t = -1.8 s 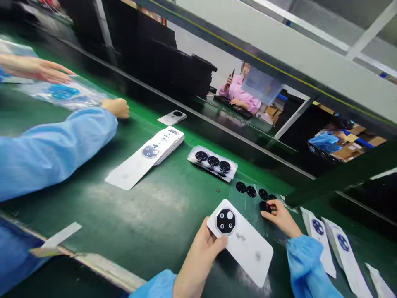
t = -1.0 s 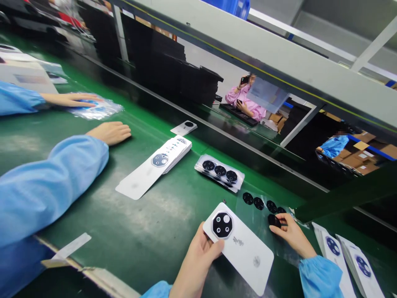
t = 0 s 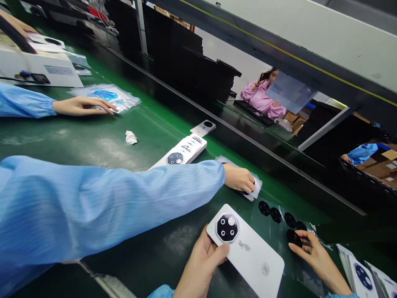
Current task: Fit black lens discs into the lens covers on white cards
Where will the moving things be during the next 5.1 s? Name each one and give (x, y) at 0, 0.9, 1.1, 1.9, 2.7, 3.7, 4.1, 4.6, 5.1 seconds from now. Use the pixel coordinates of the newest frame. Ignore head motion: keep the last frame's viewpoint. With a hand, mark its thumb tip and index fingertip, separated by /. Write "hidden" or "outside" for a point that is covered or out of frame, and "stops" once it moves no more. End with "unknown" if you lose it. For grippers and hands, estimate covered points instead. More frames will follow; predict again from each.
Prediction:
white card with lens cover: (246, 251) (240, 270) (239, 273) (239, 278) (240, 276) (246, 283) outside outside outside
black lens disc: (295, 238) (294, 238) (294, 239) (294, 239) (294, 238) (301, 241) (280, 275) (272, 273) (271, 272)
left hand: (233, 239)/(228, 220) (240, 242)/(236, 239) (240, 245)/(238, 241) (240, 251)/(242, 238) (242, 249)/(238, 240) (245, 253)/(241, 242) (266, 277)/(262, 262) (271, 279)/(269, 264) (268, 278)/(267, 261)
right hand: (291, 242)/(295, 235) (291, 241)/(295, 235) (291, 241)/(294, 234) (292, 241)/(294, 234) (291, 242)/(294, 234) (298, 244)/(302, 233) (289, 293)/(284, 267) (277, 293)/(276, 271) unknown

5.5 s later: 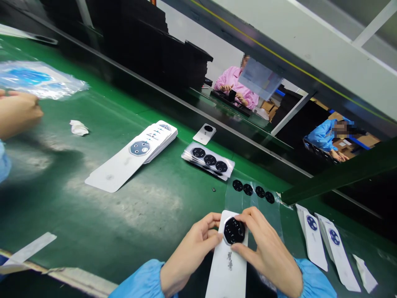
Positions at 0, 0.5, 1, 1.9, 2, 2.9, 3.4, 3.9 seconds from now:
white card with lens cover: (230, 261) (227, 259) (228, 261) (225, 257) (225, 257) (222, 257) (216, 257) (212, 260)
black lens disc: (234, 231) (233, 229) (230, 229) (231, 229) (231, 229) (230, 229) (225, 228) (222, 230)
left hand: (229, 234)/(231, 223) (227, 234)/(230, 222) (224, 237)/(229, 223) (221, 233)/(226, 220) (221, 233)/(226, 220) (222, 231)/(228, 220) (224, 224)/(224, 220) (222, 222)/(221, 222)
right hand: (239, 243)/(235, 227) (238, 242)/(231, 228) (234, 241)/(229, 227) (237, 241)/(231, 225) (238, 240)/(231, 225) (235, 241)/(231, 229) (231, 239)/(228, 231) (226, 239)/(227, 233)

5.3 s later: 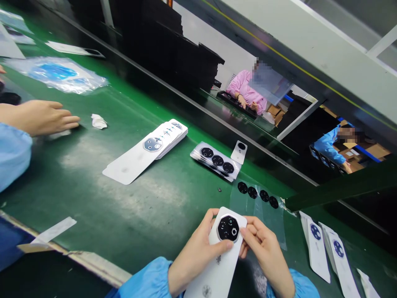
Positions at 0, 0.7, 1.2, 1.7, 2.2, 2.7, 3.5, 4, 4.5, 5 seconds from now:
white card with lens cover: (218, 258) (218, 259) (219, 260) (219, 261) (219, 260) (218, 257) (229, 270) (233, 264) (237, 265) (240, 253)
black lens disc: (228, 228) (228, 229) (228, 230) (228, 230) (228, 229) (227, 228) (233, 244) (230, 236) (230, 236) (229, 222)
left hand: (234, 242)/(225, 218) (237, 241)/(230, 223) (235, 242)/(228, 224) (232, 244)/(227, 224) (237, 241)/(228, 223) (238, 235)/(234, 224) (245, 233)/(231, 237) (245, 225)/(230, 227) (246, 227)/(233, 230) (241, 211)/(232, 213)
right hand: (242, 226)/(238, 226) (241, 224)/(238, 227) (242, 224)/(237, 228) (241, 223)/(237, 226) (241, 224)/(237, 226) (240, 220)/(236, 225) (242, 233)/(243, 247) (238, 244)/(239, 255) (239, 239)/(237, 248) (251, 254)/(242, 237)

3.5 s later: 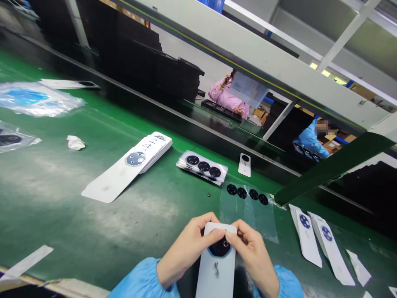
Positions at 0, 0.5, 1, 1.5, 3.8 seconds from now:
white card with lens cover: (216, 268) (222, 263) (227, 264) (230, 253) outside
black lens disc: (219, 243) (217, 237) (218, 237) (217, 225) outside
left hand: (229, 230)/(218, 237) (229, 223)/(216, 227) (231, 225)/(220, 231) (225, 210)/(218, 214) (224, 256)/(220, 243)
right hand: (227, 231)/(230, 245) (226, 243)/(229, 254) (226, 238)/(226, 247) (237, 249)/(230, 236) outside

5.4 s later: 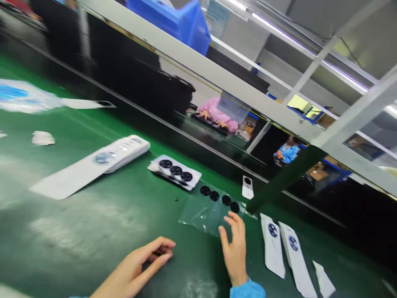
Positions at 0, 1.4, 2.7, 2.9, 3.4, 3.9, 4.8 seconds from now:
white card with lens cover: (273, 244) (270, 247) (103, 264) (102, 253) (92, 253) stops
white card with lens cover: hidden hidden (159, 269) (157, 268) (157, 267) (148, 270) (141, 275)
white card with lens cover: hidden hidden (159, 269) (157, 268) (157, 265) (189, 276) (179, 288)
white card with lens cover: hidden hidden (158, 268) (155, 267) (155, 264) (188, 275) (185, 283)
left hand: (171, 257)/(176, 252) (199, 263)/(206, 247) (102, 245)/(117, 223) (91, 250)/(106, 228) outside/(139, 262) outside/(137, 271) outside/(174, 288)
right hand: (227, 231)/(228, 222) (262, 253)/(268, 244) (150, 265)/(168, 255) (145, 263)/(166, 254) (144, 264)/(163, 255) (178, 272)/(193, 265) (180, 282)/(199, 271)

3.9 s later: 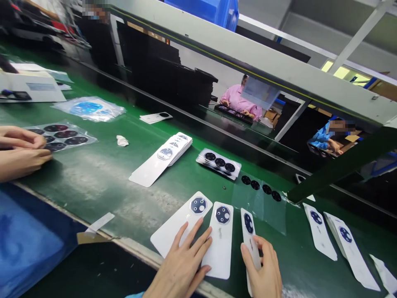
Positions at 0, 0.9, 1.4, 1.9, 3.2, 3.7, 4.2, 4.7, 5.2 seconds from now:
white card with lens cover: (251, 248) (245, 256) (249, 260) (247, 242) stops
white card with lens cover: (252, 247) (252, 253) (283, 271) (277, 247) stops
left hand: (206, 259)/(215, 240) (230, 273)/(244, 256) (245, 291)/(255, 263) (203, 257)/(213, 238) unknown
right hand: (245, 244)/(251, 239) (248, 251)/(258, 244) (274, 272)/(287, 266) (262, 247)/(256, 229) unknown

